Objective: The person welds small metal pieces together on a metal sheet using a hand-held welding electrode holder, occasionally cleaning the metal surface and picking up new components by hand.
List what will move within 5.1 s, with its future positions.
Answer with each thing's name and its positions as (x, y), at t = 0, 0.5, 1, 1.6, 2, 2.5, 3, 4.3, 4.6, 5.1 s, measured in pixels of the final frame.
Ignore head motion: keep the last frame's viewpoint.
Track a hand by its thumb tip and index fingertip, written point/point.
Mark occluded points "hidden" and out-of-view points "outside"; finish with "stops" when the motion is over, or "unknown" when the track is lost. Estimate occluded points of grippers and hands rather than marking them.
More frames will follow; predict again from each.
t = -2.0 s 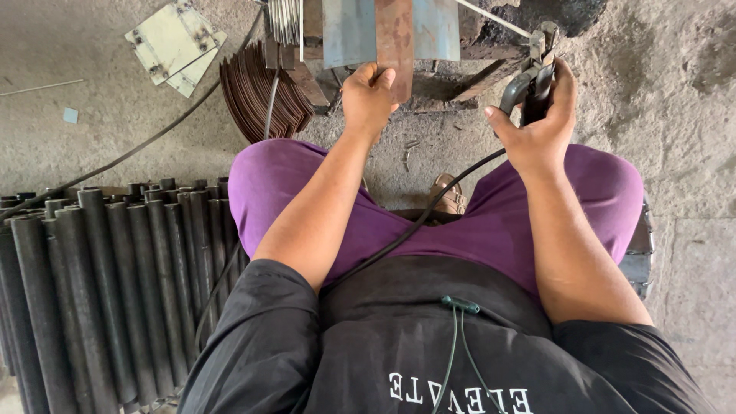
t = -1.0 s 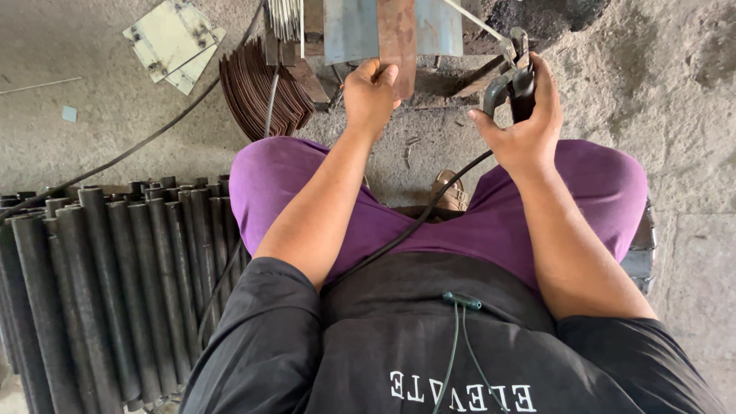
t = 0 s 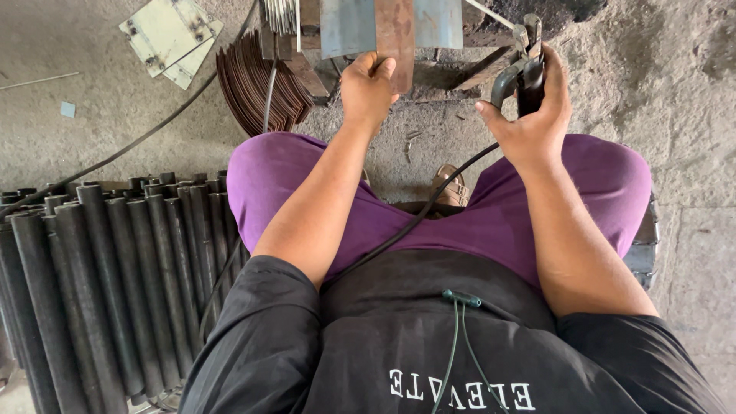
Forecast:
black welding electrode holder: (529, 71) (519, 74) (499, 78) (468, 88) (495, 72) (488, 67) (488, 69) (480, 76) (483, 75) (496, 79)
left hand: (391, 60)/(395, 62) (390, 60)/(392, 61) (383, 61)/(385, 61) (384, 61)/(385, 61) (383, 60)/(384, 66) (382, 61)/(384, 62) (381, 63)/(378, 55) (380, 61)/(378, 61) stops
right hand: (480, 103)/(538, 53) (474, 104)/(533, 53) (460, 109)/(513, 53) (462, 120)/(482, 71) (449, 104)/(485, 67) (445, 104)/(486, 50) (445, 103)/(486, 48) (443, 110)/(486, 52) (444, 111)/(484, 53) (452, 97)/(500, 55)

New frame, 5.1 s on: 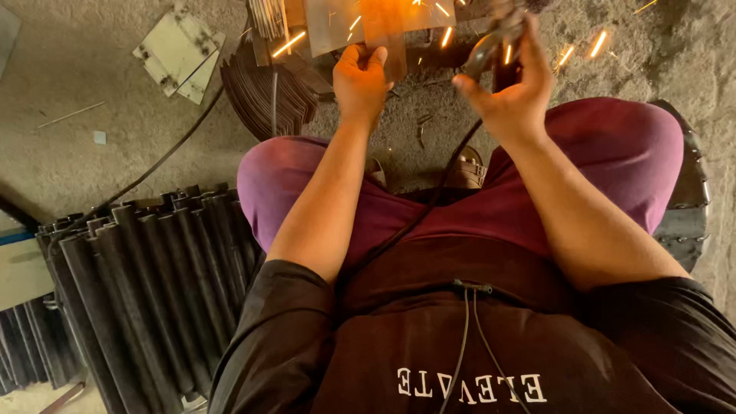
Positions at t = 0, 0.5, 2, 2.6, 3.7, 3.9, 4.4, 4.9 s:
black welding electrode holder: (504, 48) (586, 26) (394, 108) (396, 100) (398, 108) stops
rusty flat metal strip: (385, 32) (393, 21) outside outside outside (451, 3) (451, 4) (449, 12)
left hand: (381, 49)/(379, 51) (382, 49)/(380, 51) (437, 31)/(448, 52) (444, 34)/(454, 51) (445, 43)/(449, 60) (444, 47)/(449, 63) (444, 51)/(450, 65) (450, 42)/(458, 55)
right hand: (460, 75)/(506, 22) (563, 25)/outside (406, 136)/(394, 108) (409, 128)/(398, 95) (426, 119)/(416, 86) (420, 132)/(409, 104) (414, 126)/(408, 95) (415, 125)/(410, 92)

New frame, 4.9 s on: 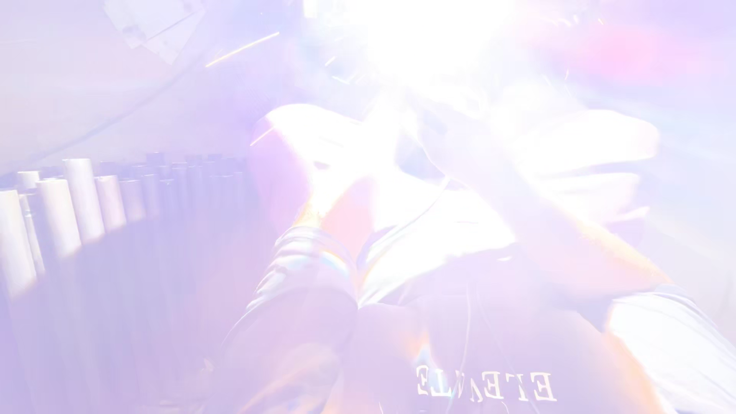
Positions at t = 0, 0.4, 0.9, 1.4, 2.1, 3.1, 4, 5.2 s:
black welding electrode holder: (408, 101) (404, 98) (406, 97) (409, 95) (406, 94) (508, 76) (472, 80) (472, 82)
left hand: (440, 53)/(441, 68) (443, 47)/(446, 60) (441, 47)/(445, 60) (444, 45)/(446, 59) (438, 43)/(440, 59) (394, 127)/(395, 63) (374, 136)/(369, 67) (375, 140)/(365, 83)
right hand: (416, 122)/(417, 88) (412, 121)/(415, 89) (410, 119)/(415, 87) (414, 122)/(421, 85) (411, 120)/(419, 82) (479, 97)/(530, 53) (447, 103)/(481, 53) (437, 100)/(490, 52)

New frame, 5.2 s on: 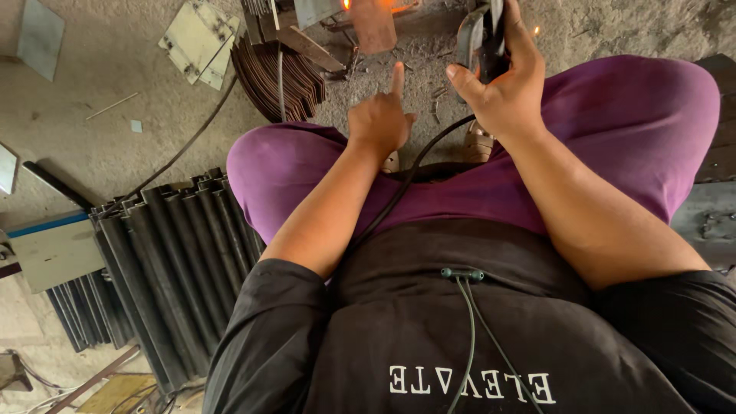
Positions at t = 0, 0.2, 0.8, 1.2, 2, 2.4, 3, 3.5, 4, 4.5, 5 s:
black welding electrode holder: (488, 37) (487, 37) (487, 38) (486, 39) (485, 42) (509, 41) (468, 44) (401, 24) (414, 24) (426, 23) (425, 22)
left hand: (413, 118)/(393, 61) (412, 120)/(394, 73) (412, 122)/(392, 85) (412, 123)/(395, 102) (418, 109)/(394, 80) (409, 83)/(399, 75) (433, 39)/(435, 45) (484, 58)/(484, 42) (497, 62)/(498, 48) (492, 63)/(488, 55) (491, 62)/(483, 60)
right hand: (452, 67)/outside (457, 69)/(490, 4) (458, 66)/(481, 7) (457, 71)/(480, 7) (455, 74)/(472, 13) (464, 71)/(501, 21) (479, 73)/(488, 29) (423, 55)/(416, 19) (431, 41)/(424, 9) (434, 42)/(428, 6) (434, 42)/(429, 3)

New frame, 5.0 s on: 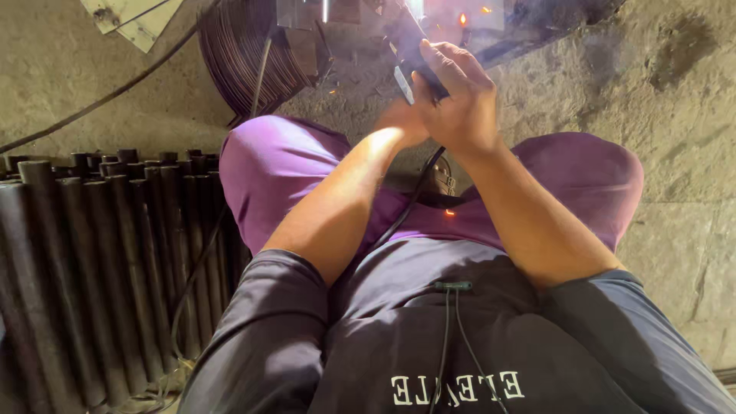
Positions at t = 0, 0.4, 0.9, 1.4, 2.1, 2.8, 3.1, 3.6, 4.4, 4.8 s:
black welding electrode holder: (416, 58) (418, 60) (419, 59) (418, 64) (417, 75) (419, 75) (420, 76) stops
left hand: (444, 108)/(433, 103) (448, 107)/(436, 100) (446, 110)/(435, 96) (443, 110)/(440, 100) (444, 116)/(444, 112) (442, 115)/(443, 106) (443, 118)/(442, 97) stops
right hand: (418, 77)/(426, 42) (418, 76)/(420, 59) (419, 79)/(426, 43) (419, 84)/(427, 50) (425, 100)/(431, 73) stops

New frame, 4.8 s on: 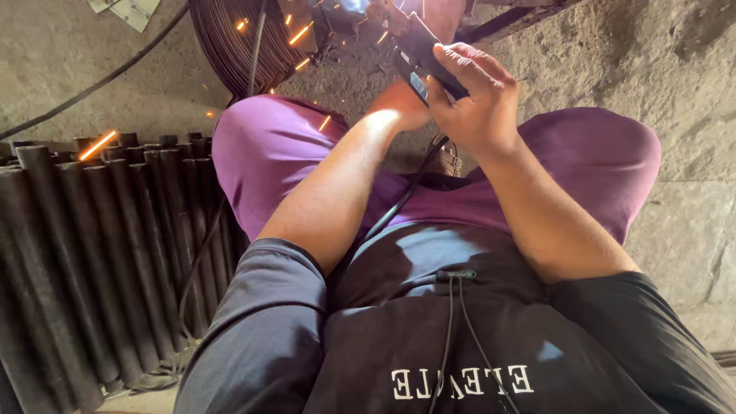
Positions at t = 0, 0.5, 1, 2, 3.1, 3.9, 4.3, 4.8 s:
black welding electrode holder: (428, 54) (529, 34) (471, 35) (450, 38) (444, 41) (445, 44) (501, 41) (511, 13)
rusty flat metal strip: (446, 16) (446, 16) (446, 16) (446, 16) hidden hidden (446, 11) outside
left hand: (445, 99)/(445, 89) (424, 114)/(413, 103) (394, 123)/(387, 111) (384, 129)/(379, 111) (379, 128)/(376, 112) (384, 92)/(375, 83) (348, 35)/(385, 44) (302, 27)/(333, 59)
right hand: (432, 80)/(440, 49) (539, 30)/outside (430, 56)/(491, 8) (415, 58)/(464, 8) (411, 58)/(453, 12) (414, 58)/(467, 11) (516, 10)/(523, 7) (493, 11)/outside

